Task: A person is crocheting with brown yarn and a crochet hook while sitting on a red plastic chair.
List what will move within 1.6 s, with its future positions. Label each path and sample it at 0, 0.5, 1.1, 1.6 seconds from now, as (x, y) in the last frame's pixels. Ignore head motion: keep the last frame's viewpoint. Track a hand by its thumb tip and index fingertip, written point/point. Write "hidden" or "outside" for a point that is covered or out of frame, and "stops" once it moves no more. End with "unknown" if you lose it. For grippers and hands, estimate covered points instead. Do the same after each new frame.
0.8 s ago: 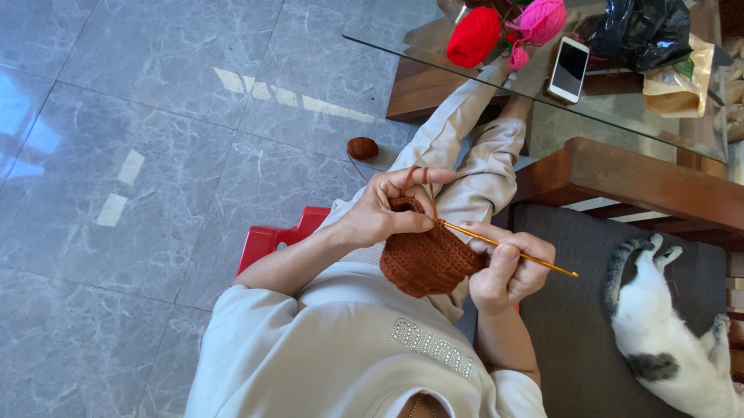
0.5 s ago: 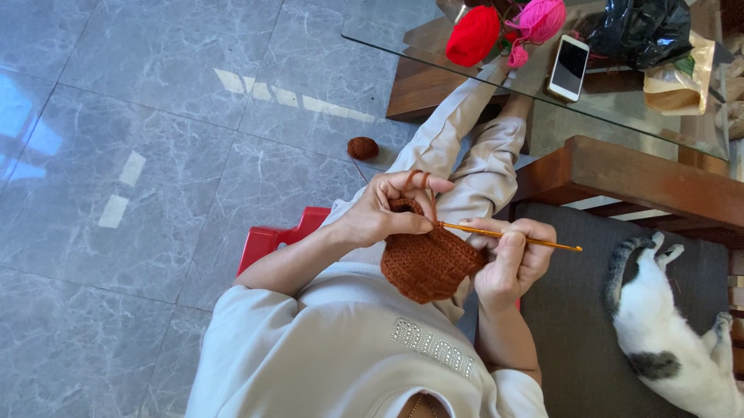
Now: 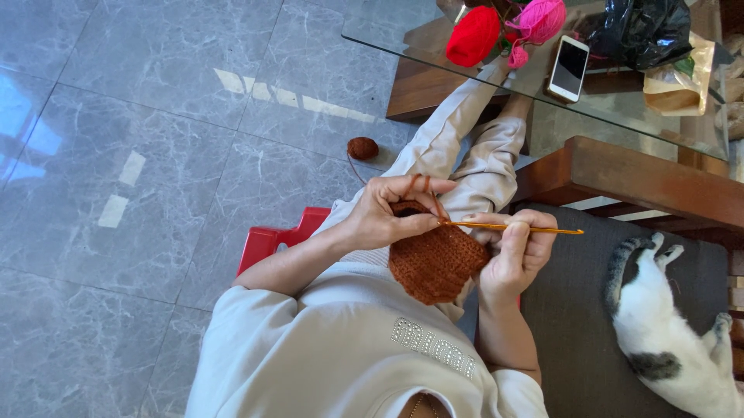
gold crochet hook: (513, 228) (488, 238) (460, 247) (495, 249)
brown crochet piece: (434, 259) (430, 236) (411, 238) (418, 244)
left hand: (441, 223)/(454, 183) (440, 213)/(421, 126) (438, 221)/(416, 131) (438, 229)/(427, 129)
right hand: (522, 222)/(512, 228) (478, 235)/(482, 228) (448, 251)/(450, 245) (498, 258)/(494, 244)

